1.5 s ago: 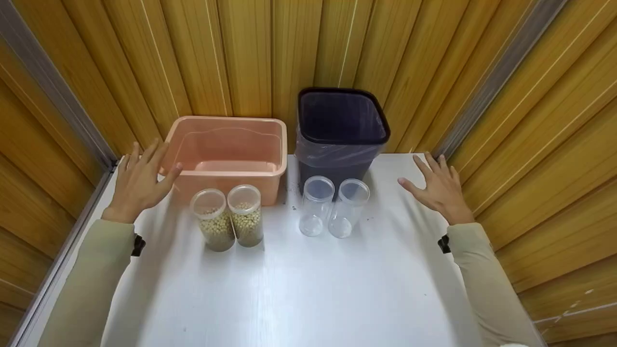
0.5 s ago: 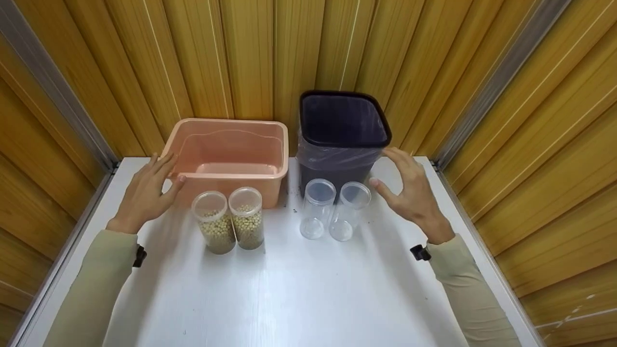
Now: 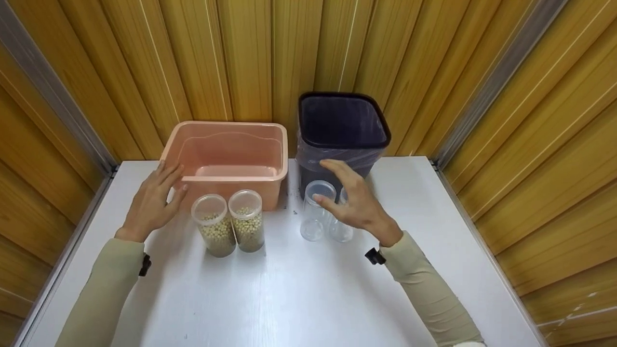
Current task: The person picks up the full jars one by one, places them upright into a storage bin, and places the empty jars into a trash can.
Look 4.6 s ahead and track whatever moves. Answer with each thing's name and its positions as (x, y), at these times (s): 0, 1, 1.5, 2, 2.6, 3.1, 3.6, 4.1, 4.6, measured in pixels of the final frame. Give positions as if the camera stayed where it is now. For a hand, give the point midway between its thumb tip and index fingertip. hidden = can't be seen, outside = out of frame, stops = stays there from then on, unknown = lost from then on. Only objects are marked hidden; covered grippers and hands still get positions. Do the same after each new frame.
clear jar of beans: (248, 221) (248, 221) (248, 221) (248, 221) (252, 212) (255, 187) (255, 156) (254, 140) (254, 142)
right hand: (322, 183) (259, 206) (248, 210) (247, 211) (250, 198) (255, 169) (255, 135) (254, 120) (253, 124)

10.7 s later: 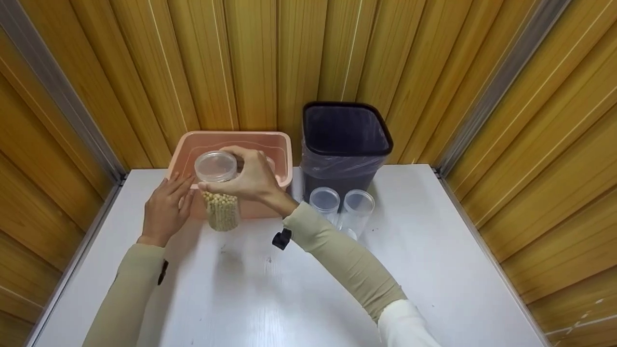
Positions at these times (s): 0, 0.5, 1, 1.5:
clear jar of beans: (220, 192) (219, 176) (219, 153) (216, 144)
right hand: (214, 174) (213, 154) (212, 132) (212, 122)

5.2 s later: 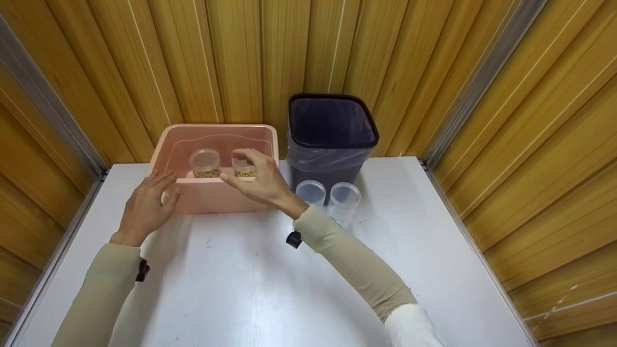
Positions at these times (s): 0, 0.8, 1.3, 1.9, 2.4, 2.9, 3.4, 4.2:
empty clear jar: (309, 198) (309, 198) (309, 198) (309, 198) (309, 198) (309, 209) (308, 209) (305, 179)
left hand: (184, 185) (220, 185) (251, 187) (285, 195) (304, 198) (314, 200) (318, 199) (315, 166)
right hand: (233, 168) (308, 166) (338, 159) (358, 153) (362, 152) stops

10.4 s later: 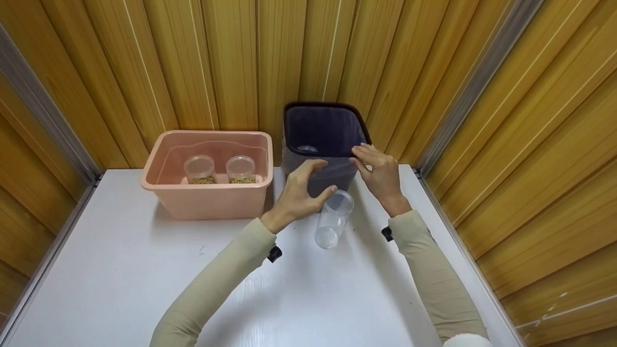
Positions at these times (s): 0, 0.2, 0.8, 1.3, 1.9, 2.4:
empty clear jar: (333, 221) (333, 221) (334, 220) (334, 217) (335, 196) (337, 167)

